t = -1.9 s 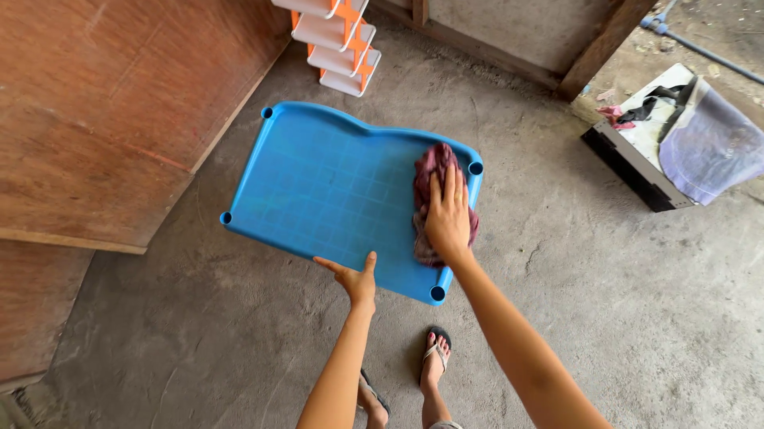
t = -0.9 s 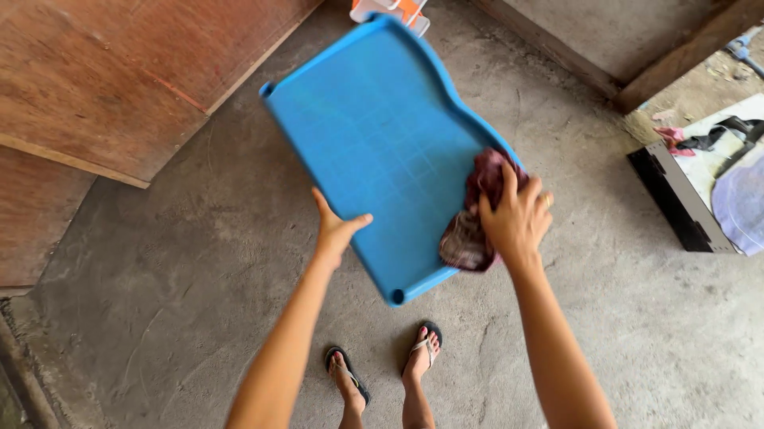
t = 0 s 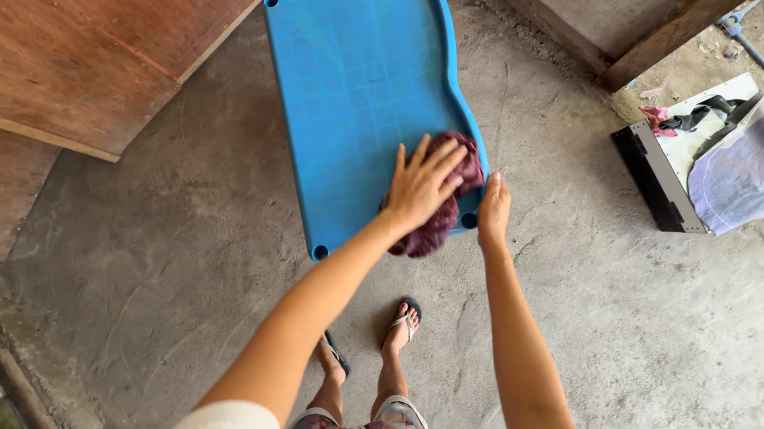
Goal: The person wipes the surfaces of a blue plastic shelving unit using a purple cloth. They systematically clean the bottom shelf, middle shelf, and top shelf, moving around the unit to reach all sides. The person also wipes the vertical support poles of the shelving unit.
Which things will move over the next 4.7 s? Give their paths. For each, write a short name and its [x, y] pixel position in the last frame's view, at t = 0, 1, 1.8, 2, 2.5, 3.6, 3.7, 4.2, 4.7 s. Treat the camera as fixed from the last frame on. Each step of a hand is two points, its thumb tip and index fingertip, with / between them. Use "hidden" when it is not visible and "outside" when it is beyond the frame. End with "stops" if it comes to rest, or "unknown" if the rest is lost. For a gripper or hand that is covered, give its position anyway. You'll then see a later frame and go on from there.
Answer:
blue plastic shelving unit: [376, 119] [378, 127] [355, 137] [350, 130] [353, 126] [358, 111] [361, 116] [384, 143] [363, 136]
purple cloth: [436, 194] [391, 145] [396, 51] [395, 99] [359, 24] [389, 213] [388, 225] [400, 246] [321, 146]
left hand: [463, 180]/[463, 148] [405, 128]/[401, 100] [418, 34]/[412, 1] [420, 90]/[420, 59] [377, 7]/outside [408, 226]/[423, 206] [411, 241]/[422, 210] [319, 167]/[293, 147] [302, 176]/[287, 147]
right hand: [496, 176]/[478, 185] [499, 189]/[483, 205] [451, 142]/[462, 129] [449, 139]/[460, 126] [449, 133]/[460, 123] [464, 185]/[474, 168] [466, 188]/[475, 170] [381, 227]/[428, 204] [309, 134]/[313, 94]

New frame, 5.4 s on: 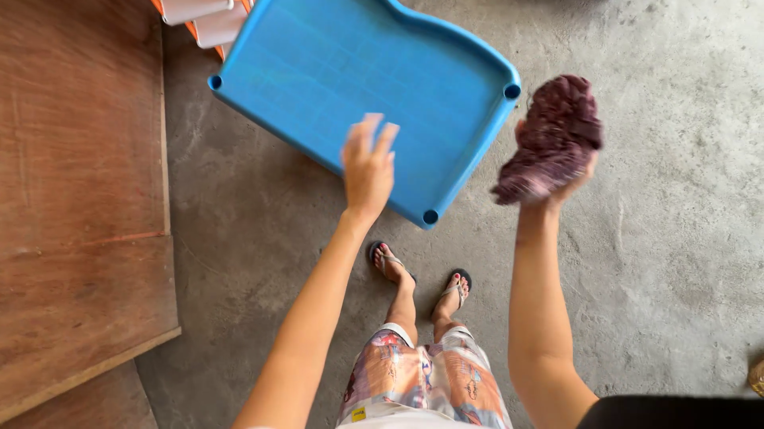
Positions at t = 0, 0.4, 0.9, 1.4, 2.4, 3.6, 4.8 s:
blue plastic shelving unit: [364, 89] [371, 85] [368, 82] [365, 88] [371, 103] [359, 121] [369, 149]
purple cloth: [553, 139] [466, 185] [480, 137] [433, 202] [442, 207] [440, 201] [427, 203]
left hand: [391, 158]/[392, 128] [442, 150]/[451, 135] [433, 154]/[450, 134] [434, 154]/[447, 134] [436, 153]/[452, 133] [411, 210]/[425, 185] [430, 194]/[435, 184]
right hand: [595, 148]/[571, 112] [475, 154]/[489, 141] [498, 99]/[511, 92] [449, 188]/[458, 177] [415, 208]/[458, 192] [416, 217]/[435, 189] [413, 196]/[430, 177]

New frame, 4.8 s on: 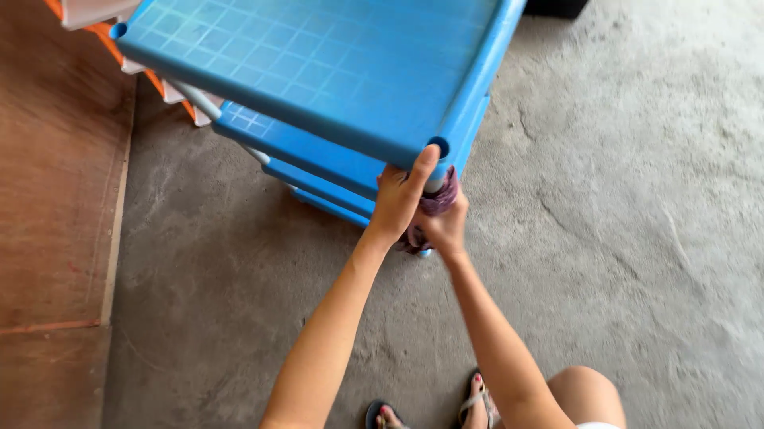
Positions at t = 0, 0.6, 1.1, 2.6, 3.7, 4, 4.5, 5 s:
blue plastic shelving unit: [334, 101] [353, 172] [355, 161] [355, 152] [299, 134] [300, 130] [309, 139] [308, 140]
purple cloth: [432, 209] [429, 217] [428, 189] [422, 194] [403, 133] [401, 138] [394, 162] [399, 171]
left hand: [434, 151]/[439, 154] [431, 151]/[447, 148] [427, 134]/[430, 108] [417, 113]/[417, 94] [359, 199]/[363, 161] [361, 202]/[365, 165] [359, 206]/[363, 169] [343, 205]/[366, 172]
right hand: [409, 198]/[431, 169] [414, 208]/[438, 189] [417, 158]/[435, 128] [411, 188]/[418, 173] [385, 97]/[379, 68] [383, 97]/[387, 70] [382, 145]/[390, 126] [385, 150]/[393, 145]

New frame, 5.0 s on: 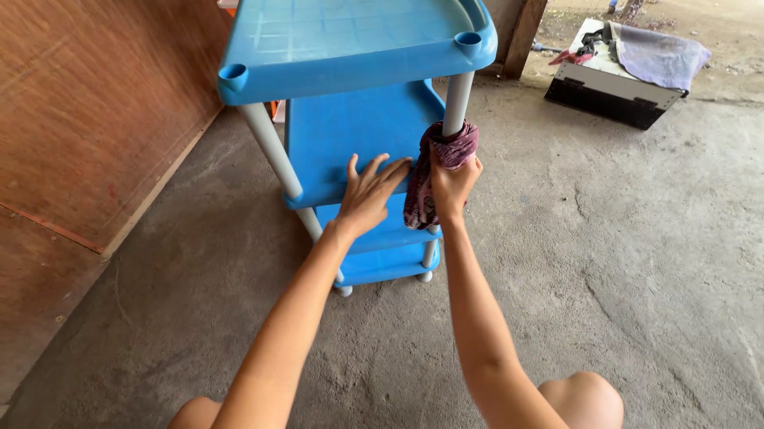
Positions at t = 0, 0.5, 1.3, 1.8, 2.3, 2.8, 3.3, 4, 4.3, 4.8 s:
blue plastic shelving unit: [362, 131] [368, 127] [362, 140] [370, 149] [363, 136] [387, 97] outside outside outside [323, 4]
purple cloth: [438, 170] [444, 142] [424, 202] [421, 191] [406, 206] [392, 207] outside outside outside outside
left hand: [374, 194]/[405, 166] [369, 196]/[406, 177] [439, 87]/[447, 126] [361, 94]/[378, 95] [356, 173]/[340, 148] [349, 168]/[332, 142] [284, 35]/outside outside outside outside
right hand: [430, 144]/[439, 144] [434, 94]/[453, 85] [410, 193]/[438, 177] [420, 171]/[426, 138] [405, 198]/[404, 175] [403, 202]/[399, 181] outside outside outside outside

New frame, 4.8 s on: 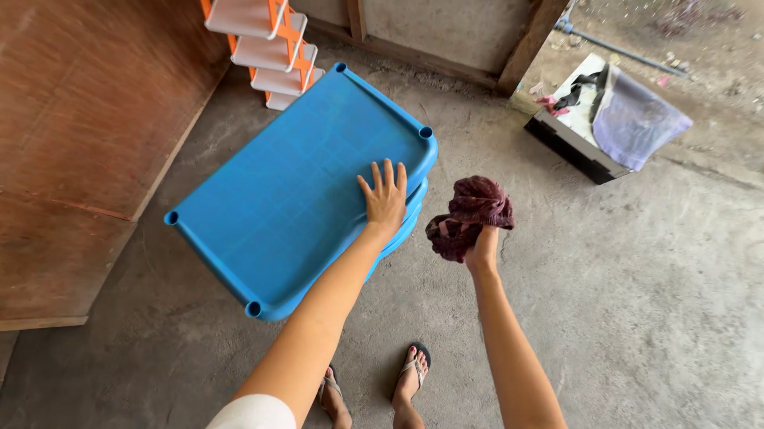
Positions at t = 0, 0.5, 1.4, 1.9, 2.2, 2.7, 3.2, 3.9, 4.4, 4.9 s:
blue plastic shelving unit: [308, 193] [306, 164] [310, 184] [315, 181] [307, 184] [300, 181] [304, 181] [293, 182] [283, 198] [282, 204]
purple cloth: [472, 217] [428, 156] [444, 182] [416, 172] [410, 177] [405, 187] [406, 193] [396, 199] [357, 233] [340, 159]
left hand: [398, 192]/[398, 162] [371, 186]/[382, 154] [343, 170]/[359, 149] [343, 183]/[360, 159] [347, 185]/[353, 158] [366, 166]/[374, 143] [371, 166]/[382, 138] [297, 149]/[293, 145] [271, 194]/[257, 182] [184, 220]/[162, 207]
right hand: [489, 205]/[474, 200] [422, 175]/[416, 163] [441, 187]/[436, 177] [397, 150]/[397, 138] [389, 148]/[399, 145] [386, 166]/[398, 157] [394, 188]/[400, 173] [377, 189]/[405, 185] [364, 228]/[361, 227] [325, 159]/[331, 151]

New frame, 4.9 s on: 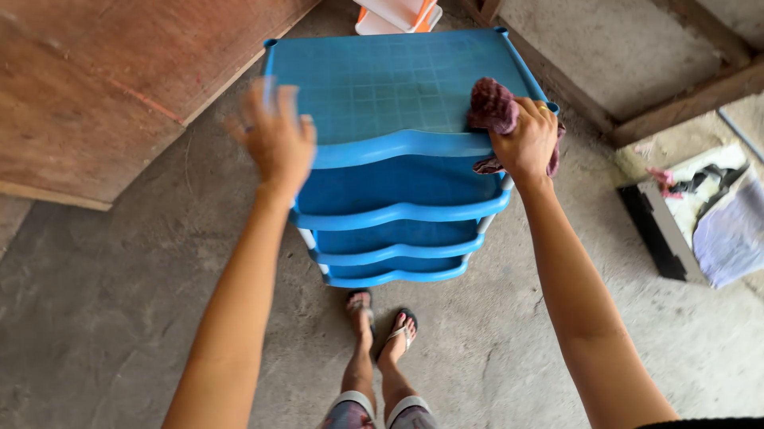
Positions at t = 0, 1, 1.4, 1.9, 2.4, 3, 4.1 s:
blue plastic shelving unit: [403, 149] [373, 119] [370, 129] [381, 138] [379, 124] [400, 120] [430, 112]
purple cloth: [507, 123] [261, 135] [292, 139] [283, 148] [263, 136] [433, 123] [523, 143]
left hand: [303, 124]/[291, 99] [236, 128]/[267, 125] [238, 119]/[267, 122] [246, 135]/[277, 138] [246, 137]/[263, 126] [364, 131]/[372, 103] [429, 151]/[404, 118]
right hand: [490, 116]/[500, 109] [221, 128]/[239, 111] [298, 154]/[288, 124] [268, 152]/[272, 123] [249, 155]/[239, 115] [426, 129]/[441, 109] [487, 146]/[525, 132]

